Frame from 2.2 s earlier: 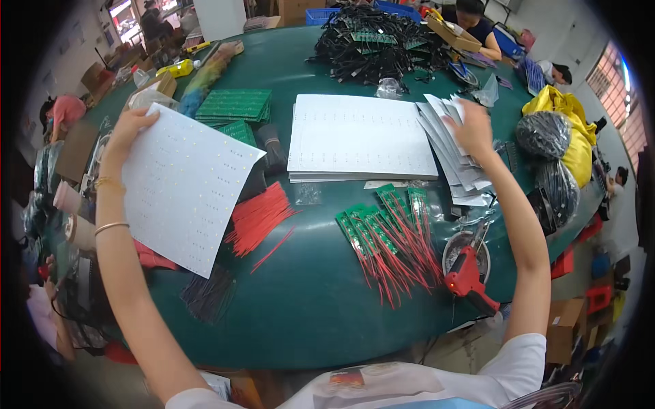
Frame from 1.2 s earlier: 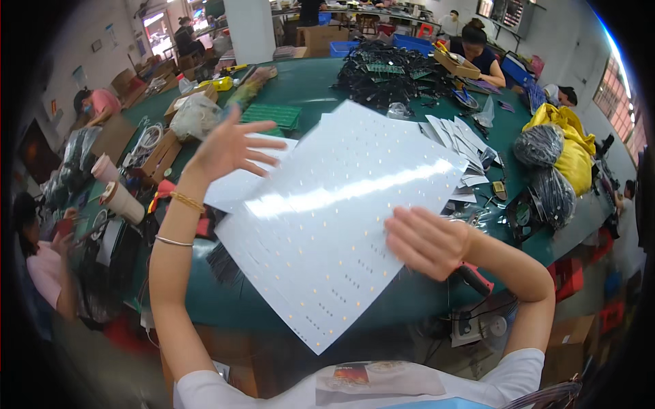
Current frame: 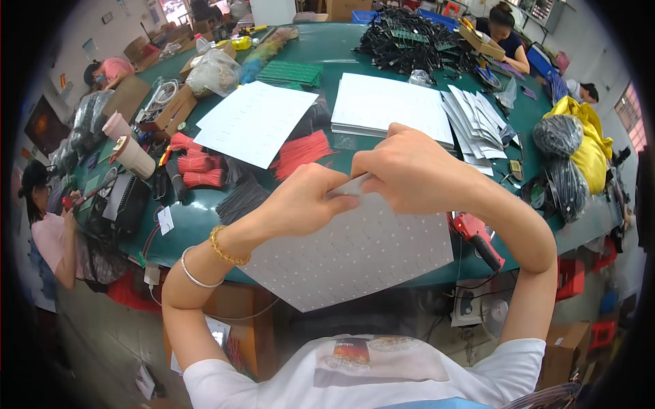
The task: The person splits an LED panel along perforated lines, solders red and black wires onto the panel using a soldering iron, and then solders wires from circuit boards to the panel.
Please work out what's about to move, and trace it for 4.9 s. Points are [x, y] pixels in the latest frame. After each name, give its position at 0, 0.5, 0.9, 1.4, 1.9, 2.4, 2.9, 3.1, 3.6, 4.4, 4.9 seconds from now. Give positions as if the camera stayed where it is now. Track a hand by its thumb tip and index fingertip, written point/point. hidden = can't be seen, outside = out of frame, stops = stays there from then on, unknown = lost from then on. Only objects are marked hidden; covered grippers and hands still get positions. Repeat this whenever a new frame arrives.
white LED panel: [348, 245] [349, 267] [331, 241] [326, 245] [312, 249] [327, 240] [327, 226] [326, 201] [265, 161] [340, 243] [341, 246]
narrow white LED panel strip: hidden hidden [359, 165] [343, 174] [319, 188] [344, 160] [367, 135] [462, 84] [494, 115] [495, 120] [495, 120]
left hand: [357, 201]/[341, 199] [350, 240]/[343, 230] [323, 193]/[317, 195] [324, 200]/[314, 203] [315, 202]/[302, 205] [315, 185]/[311, 191] [299, 151]/[300, 160] [282, 118]/[287, 123] [261, 66]/[259, 78] [363, 179]/[358, 155] [312, 319]/[326, 285]
right hand: [373, 184]/[376, 181] [376, 215]/[367, 203] [377, 230]/[390, 181] [356, 238]/[372, 189] [340, 235]/[349, 205] [360, 217]/[356, 201] [399, 166]/[427, 145] [478, 83]/[493, 86] [500, 123]/[509, 110] [446, 267]/[478, 254] [476, 244]/[493, 227]

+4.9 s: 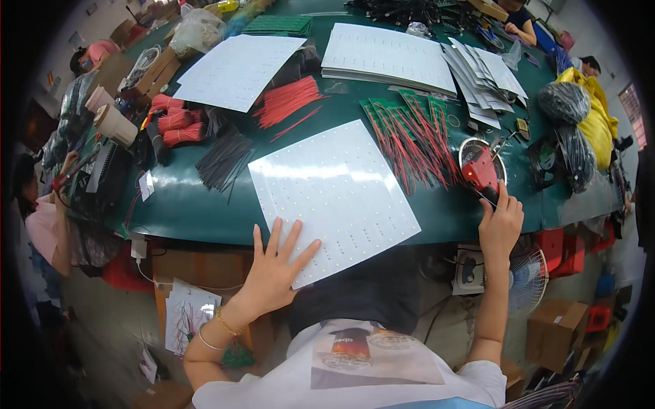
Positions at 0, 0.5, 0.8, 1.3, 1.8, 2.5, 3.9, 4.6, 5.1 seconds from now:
white LED panel: [334, 200] [363, 193] [368, 196] [390, 202] [382, 198] stops
red soldering gun: [482, 172] [546, 229] [542, 227] [502, 212] [478, 193] [486, 190] [416, 236] [416, 238] [439, 232]
bunch of red wires: hidden hidden hidden hidden [309, 94] [281, 87] [307, 205] [306, 204] [273, 182]
left hand: [302, 284]/[317, 244] [342, 256]/[378, 240] [338, 262]/[380, 244] [354, 250]/[383, 224] [307, 110]/[301, 106] [308, 106]/[304, 105] [311, 209]/[305, 208] [307, 211]/[302, 209] [294, 182]/[293, 181]
right hand: [485, 200]/[503, 182] [530, 255]/[527, 247] [526, 255]/[518, 247] [479, 244]/[482, 212] [448, 225]/[460, 206] [455, 213]/[467, 187] [441, 288]/[414, 268] [432, 287]/[412, 262] [461, 277]/[428, 252]

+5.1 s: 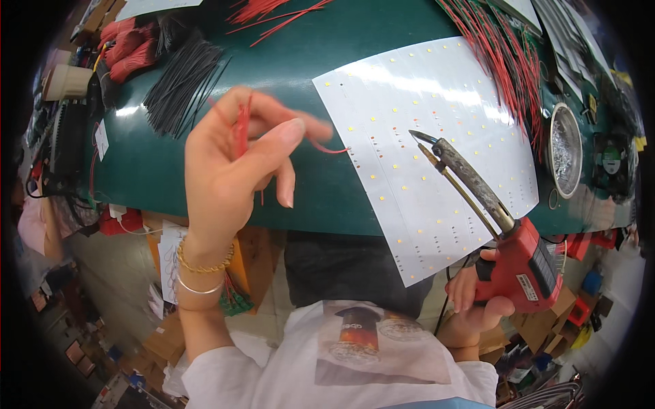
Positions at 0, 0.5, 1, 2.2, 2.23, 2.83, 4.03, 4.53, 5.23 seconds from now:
red soldering gun: [518, 256] [504, 252] [519, 254] [509, 255] [516, 253] [535, 247] [519, 246] [524, 238] [519, 238]
bunch of red wires: [243, 133] [322, 139] [323, 138] [349, 138] [348, 138] [310, 64] [366, 110] [391, 116] [389, 117]
left hand: [289, 125]/[287, 123] [331, 155]/[321, 158] [330, 153]/[315, 155] [360, 136]/[346, 137] [360, 136]/[346, 137] [343, 81]/[340, 82] [379, 118]/[367, 115] [403, 118]/[388, 114] [400, 116]/[387, 115]
right hand: [513, 313]/[478, 245] [502, 310]/[463, 250] [511, 314]/[476, 242] [501, 308]/[473, 246] [509, 308]/[473, 246] [528, 298]/[495, 237] [514, 299]/[484, 236] [524, 288]/[493, 233] [516, 286]/[490, 232]

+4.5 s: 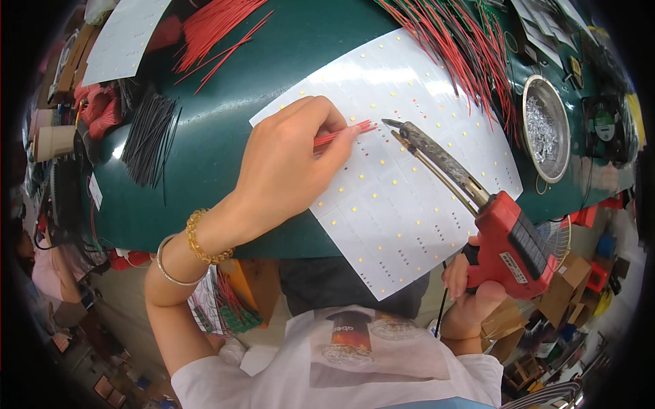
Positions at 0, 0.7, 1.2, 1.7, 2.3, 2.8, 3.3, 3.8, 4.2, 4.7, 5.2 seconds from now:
red soldering gun: [505, 235] [499, 236] [505, 239] [529, 232] [512, 221] [523, 227] [533, 221] [522, 214] [519, 214] [525, 220] [540, 223]
bunch of red wires: [333, 136] [331, 137] [333, 137] [268, 77] [343, 106] [343, 107] [369, 103] [370, 113] [373, 114] [373, 113] [371, 57]
left hand: [349, 133]/[333, 133] [346, 132]/[332, 134] [348, 133]/[332, 133] [303, 86]/[298, 82] [361, 116]/[348, 116] [359, 116]/[349, 114] [386, 96]/[370, 98] [389, 109]/[373, 109] [392, 109]/[376, 111] [385, 108]/[370, 108] [401, 74]/[392, 77]
right hand: [504, 293]/[473, 231] [494, 292]/[470, 230] [493, 295]/[472, 231] [521, 289]/[489, 222] [508, 283]/[481, 223] [518, 282]/[487, 221] [530, 278]/[499, 215] [523, 269]/[491, 216] [518, 269]/[489, 221] [522, 275]/[496, 217] [535, 275]/[506, 215]

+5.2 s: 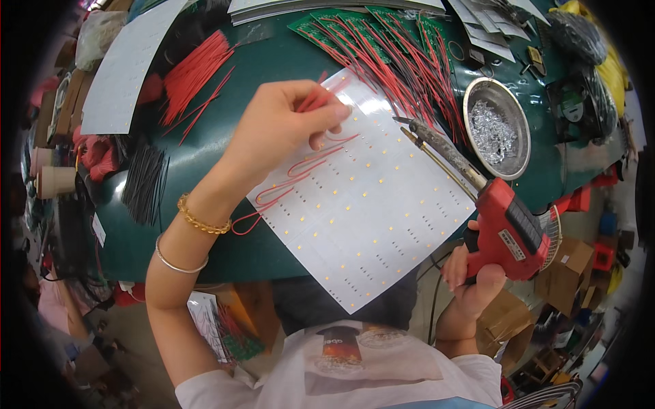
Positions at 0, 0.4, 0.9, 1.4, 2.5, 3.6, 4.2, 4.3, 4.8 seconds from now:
red soldering gun: [504, 221] [490, 208] [507, 215] [506, 223] [503, 226] [485, 205] [493, 205] [494, 212] [495, 276]
bunch of red wires: [315, 98] [331, 113] [332, 115] [314, 103] [353, 128] [325, 110] [328, 110] [327, 111] [205, 230]
left hand: [342, 109]/[337, 112] [349, 128]/[335, 132] [346, 129]/[333, 131] [333, 107]/[320, 112] [362, 131]/[345, 130] [341, 120]/[328, 126] [343, 119]/[330, 125] [344, 119]/[330, 125] [230, 222]/[224, 223]
right hand: [502, 272]/[471, 218] [490, 262]/[462, 217] [502, 267]/[472, 213] [505, 277]/[474, 221] [498, 282]/[473, 224] [482, 261]/[458, 209] [487, 258]/[462, 209] [488, 264]/[462, 213] [493, 332]/[460, 265]

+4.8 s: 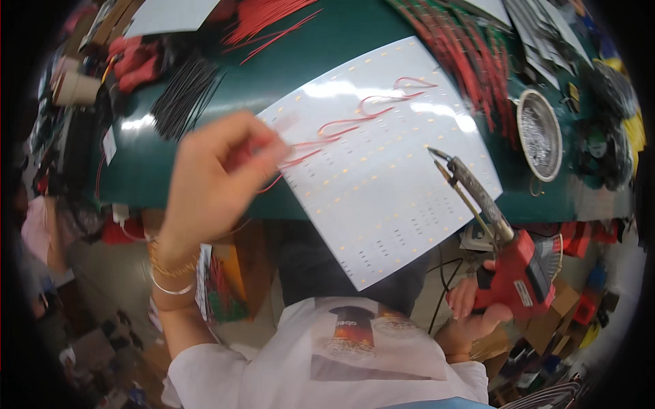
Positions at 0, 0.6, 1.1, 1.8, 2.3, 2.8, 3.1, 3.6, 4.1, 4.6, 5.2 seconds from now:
red soldering gun: [516, 264] [491, 286] [508, 267] [462, 308] [465, 306] [471, 312] [475, 300] [482, 298] [469, 310] [484, 303] [477, 305]
bunch of red wires: [249, 151] [313, 267] [306, 216] [303, 237] [303, 235] [308, 232] [291, 242] [293, 216] [304, 220] [287, 217] [328, 228]
left hand: [282, 149]/[272, 149] [327, 263]/[321, 258] [315, 212]/[305, 212] [316, 241]/[306, 237] [316, 240]/[306, 236] [317, 239]/[309, 235] [294, 245]/[285, 243] [313, 232]/[308, 228] [316, 233]/[310, 229] [309, 220]/[301, 222] [336, 225]/[330, 225]
right hand: [510, 317]/[482, 252] [480, 343]/[460, 265] [498, 322]/[474, 250] [438, 349]/[433, 326] [440, 349]/[436, 334] [455, 354]/[437, 334] [469, 354]/[441, 281] [479, 351]/[452, 279] [438, 350]/[437, 321] [478, 352]/[461, 280] [473, 355]/[444, 297]

